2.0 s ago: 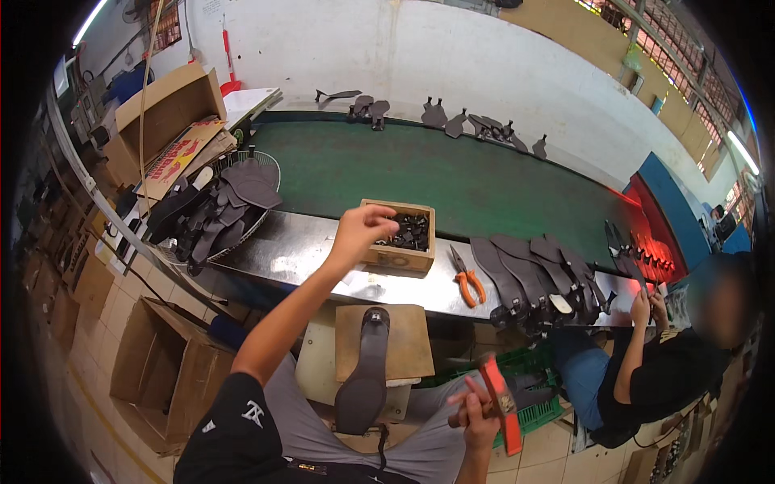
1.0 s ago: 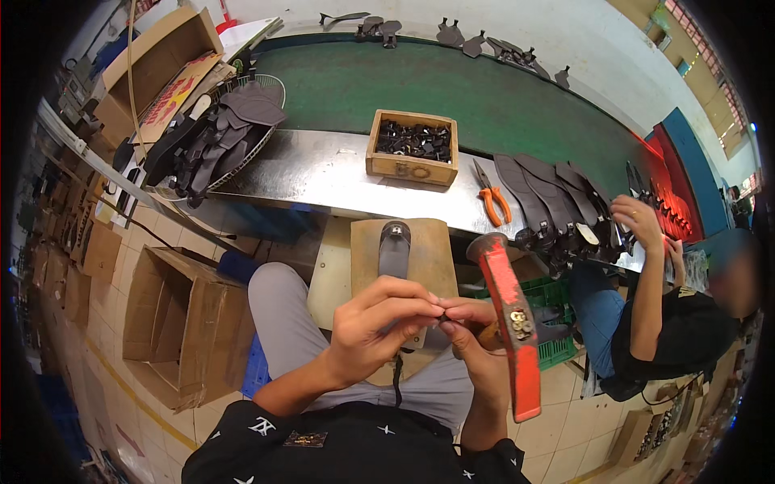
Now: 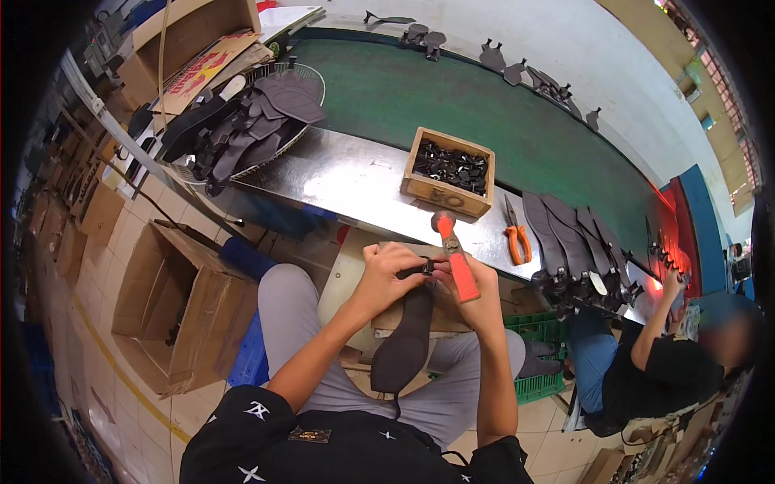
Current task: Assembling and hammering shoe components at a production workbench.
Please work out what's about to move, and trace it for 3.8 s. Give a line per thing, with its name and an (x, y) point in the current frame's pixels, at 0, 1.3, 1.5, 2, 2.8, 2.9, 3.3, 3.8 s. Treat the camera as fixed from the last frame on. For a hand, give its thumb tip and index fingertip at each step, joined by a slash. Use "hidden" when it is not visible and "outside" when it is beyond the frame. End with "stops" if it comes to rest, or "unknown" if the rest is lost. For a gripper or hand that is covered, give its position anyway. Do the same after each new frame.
red-headed hammer with wooden handle: (457, 260) (472, 282) (512, 320) (470, 286) (431, 306) stops
dark grey heeled shoe sole: (409, 333) (406, 334) (407, 334) (411, 336) (377, 449) (366, 453) (406, 425) (298, 101)
small black heel tip: (429, 266) (428, 269) (428, 269) (428, 269) (451, 421) (457, 444) (518, 376) hidden
left hand: (422, 280)/(420, 265) (425, 281)/(429, 253) (426, 292)/(413, 226) (423, 282)/(428, 262) (437, 443)/(442, 444) (435, 462)/(441, 466) (423, 426)/(452, 407) (229, 89)/(225, 69)
right hand: (438, 275)/(440, 263) (466, 310)/(476, 291) (478, 314)/(498, 284) (459, 301)/(468, 286) (450, 442)/(444, 405) (456, 469)/(446, 430) (532, 379)/(515, 363) (545, 330)/(531, 337)

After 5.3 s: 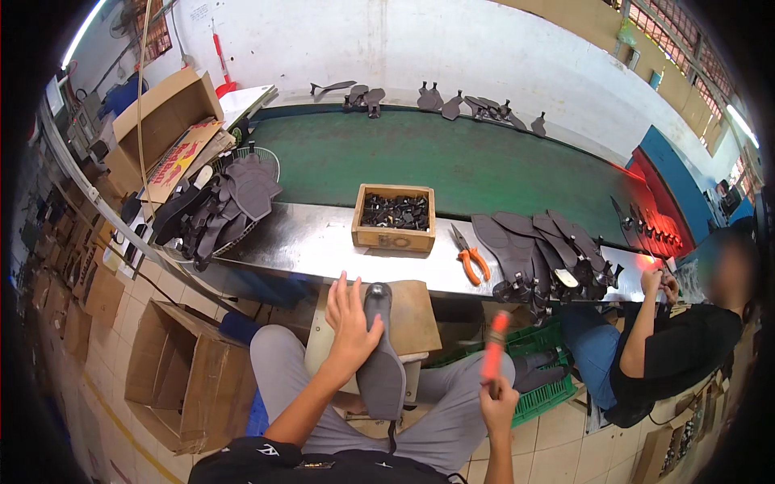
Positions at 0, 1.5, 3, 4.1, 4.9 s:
red-headed hammer with wooden handle: (494, 357) (517, 363) (411, 278) (420, 298) (408, 300)
dark grey heeled shoe sole: (380, 357) (378, 348) (408, 358) stops
left hand: (379, 315)/(361, 277) (384, 205)/(383, 202) (388, 308)/(387, 293) (395, 307)/(397, 293) (393, 316)/(369, 259)
right hand: (477, 387)/(488, 372) (498, 360)/(489, 362) (400, 299)/(401, 290) (422, 333)/(425, 311) (412, 331)/(419, 300)

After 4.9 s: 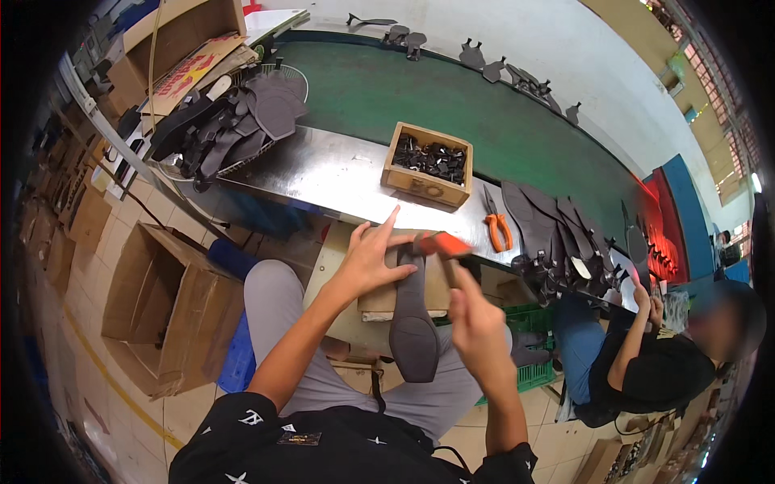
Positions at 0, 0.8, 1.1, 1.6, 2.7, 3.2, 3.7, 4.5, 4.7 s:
red-headed hammer with wooden handle: (448, 257) (423, 271) (414, 283) (417, 290) (417, 290) (417, 290) (416, 287) (432, 333) (517, 388)
dark grey heeled shoe sole: (412, 317) (398, 385) (397, 421) (386, 452) (400, 424) (269, 94) stops
square tan work block: (418, 278) (418, 278) (418, 278) (418, 278) (418, 278) (418, 278) (401, 274) (399, 296) (394, 289)
small black heel tip: (418, 248) (422, 320) (424, 359) (447, 418) (433, 374) hidden hidden hidden hidden
left hand: (412, 268)/(398, 203) (404, 331)/(405, 332) (414, 385)/(418, 385) (421, 438)/(427, 437) (417, 392)/(410, 394) (211, 82)/(212, 85) (419, 227)/(407, 231) (403, 250)/(405, 243) (467, 229)/(471, 218)
right hand: (450, 292)/(461, 259) (437, 300)/(438, 272) (429, 318)/(430, 295) (443, 444)/(431, 402) (440, 398)/(432, 356) (516, 309)/(504, 310) (434, 314)/(452, 279) (428, 364)/(478, 324) (481, 389)/(509, 367)

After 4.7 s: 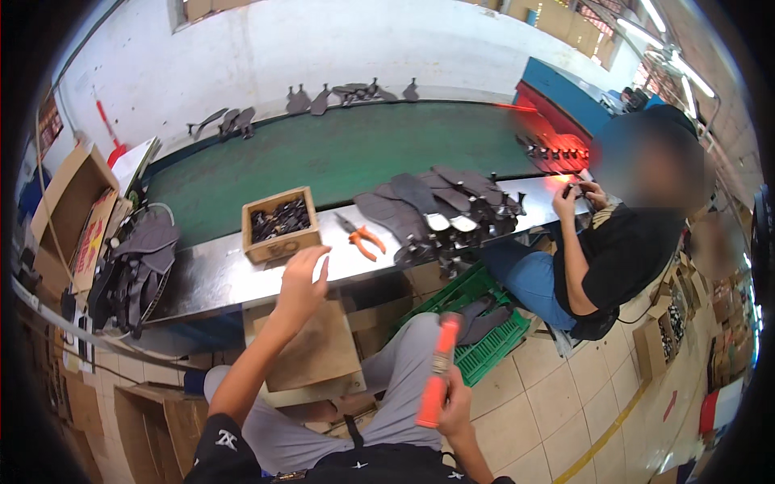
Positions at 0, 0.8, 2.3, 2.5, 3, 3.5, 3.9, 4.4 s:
red-headed hammer with wooden handle: (441, 369) (454, 364) (458, 364) (454, 362) (357, 338) (389, 326) (462, 364) (459, 360)
dark grey heeled shoe sole: hidden (450, 141) (300, 346) stops
small black heel tip: hidden hidden hidden hidden (319, 363) (346, 349) hidden hidden
left hand: (327, 260)/(327, 250) (435, 131)/(422, 133) (266, 222)/(263, 220) (272, 212)/(271, 207) (308, 373)/(292, 360) (342, 362)/(332, 352) (385, 353)/(382, 351) (286, 219)/(279, 216)
right hand: (425, 384)/(438, 352) (426, 376)/(420, 378) (437, 377)/(434, 378) (432, 377)/(426, 375) (334, 367)/(322, 340) (359, 350)/(360, 346) (439, 375)/(440, 383) (436, 376)/(440, 388)

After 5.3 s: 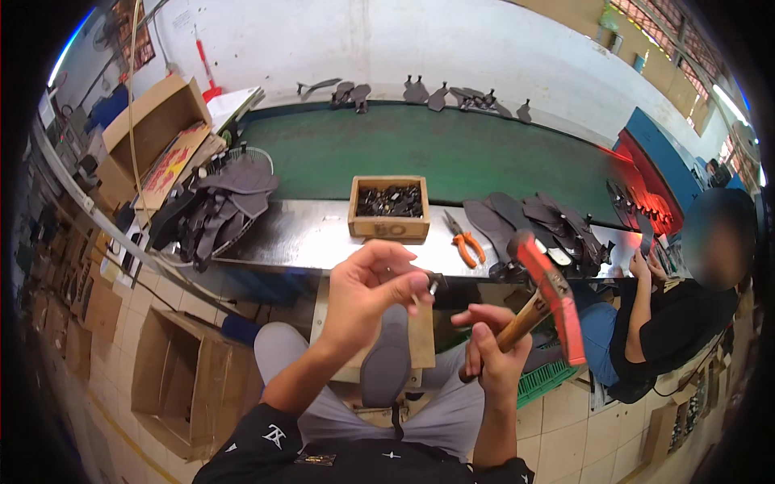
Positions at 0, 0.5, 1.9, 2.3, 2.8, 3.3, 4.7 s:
red-headed hammer with wooden handle: (536, 309) (527, 337) (402, 289) (416, 286) (410, 309) (481, 334) (388, 334)
dark grey heeled shoe sole: (389, 351) (389, 351) (390, 367) (390, 362) (389, 366) (389, 364) (358, 467)
small black heel tip: (435, 284) (423, 343) hidden (396, 298) (396, 299) (395, 300) (417, 438)
left hand: (419, 280)/(409, 260) (409, 355)/(407, 318) (395, 311)/(391, 294) (394, 308)/(396, 292) (393, 309)/(396, 292) (400, 322)/(370, 263) (395, 460)/(415, 467)
right hand: (477, 325)/(474, 308) (431, 354)/(433, 340) (407, 308)/(402, 294) (407, 313)/(410, 299) (414, 346)/(420, 318) (411, 356)/(430, 325) (409, 461)/(406, 428)

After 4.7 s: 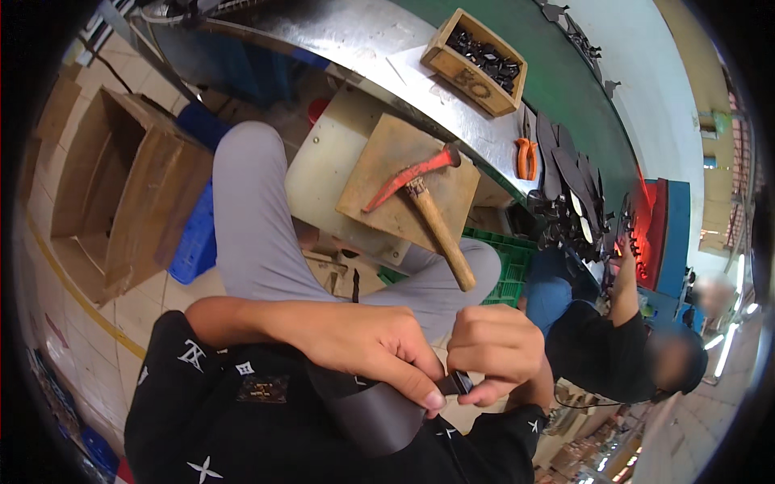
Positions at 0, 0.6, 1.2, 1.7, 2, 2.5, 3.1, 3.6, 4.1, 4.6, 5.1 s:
red-headed hammer with wooden handle: (424, 203) (424, 203) (424, 203) (424, 203) (424, 203) (424, 203) (424, 203) (411, 193) (453, 327) (494, 307) (577, 307)
dark grey heeled shoe sole: (375, 411) (356, 416) (377, 399) (373, 398) (364, 318) outside outside stops
dark grey heeled shoe sole: hidden hidden hidden hidden hidden hidden (638, 178) (373, 202) (417, 231) stops
small black heel tip: (459, 382) (443, 391) (448, 330) hidden hidden hidden hidden hidden hidden hidden hidden
left hand: (431, 409)/(433, 411) (412, 415)/(398, 406) (438, 366)/(415, 356) (419, 355)/(418, 334) (425, 294)/(431, 285) outside (394, 14)/outside (434, 192)/(447, 117) (471, 66)/(470, 50) (462, 47)/(460, 43) (554, 157)/(547, 150)
right hand: (447, 414)/(446, 362) (432, 411)/(432, 367) (470, 353)/(446, 259) (429, 337)/(423, 312) (466, 284)/(476, 258) (538, 263)/(542, 253) (638, 190)/(649, 179) (417, 233)/(475, 203) (434, 323)/(437, 316) (478, 300)/(469, 294) (561, 272)/(555, 257)

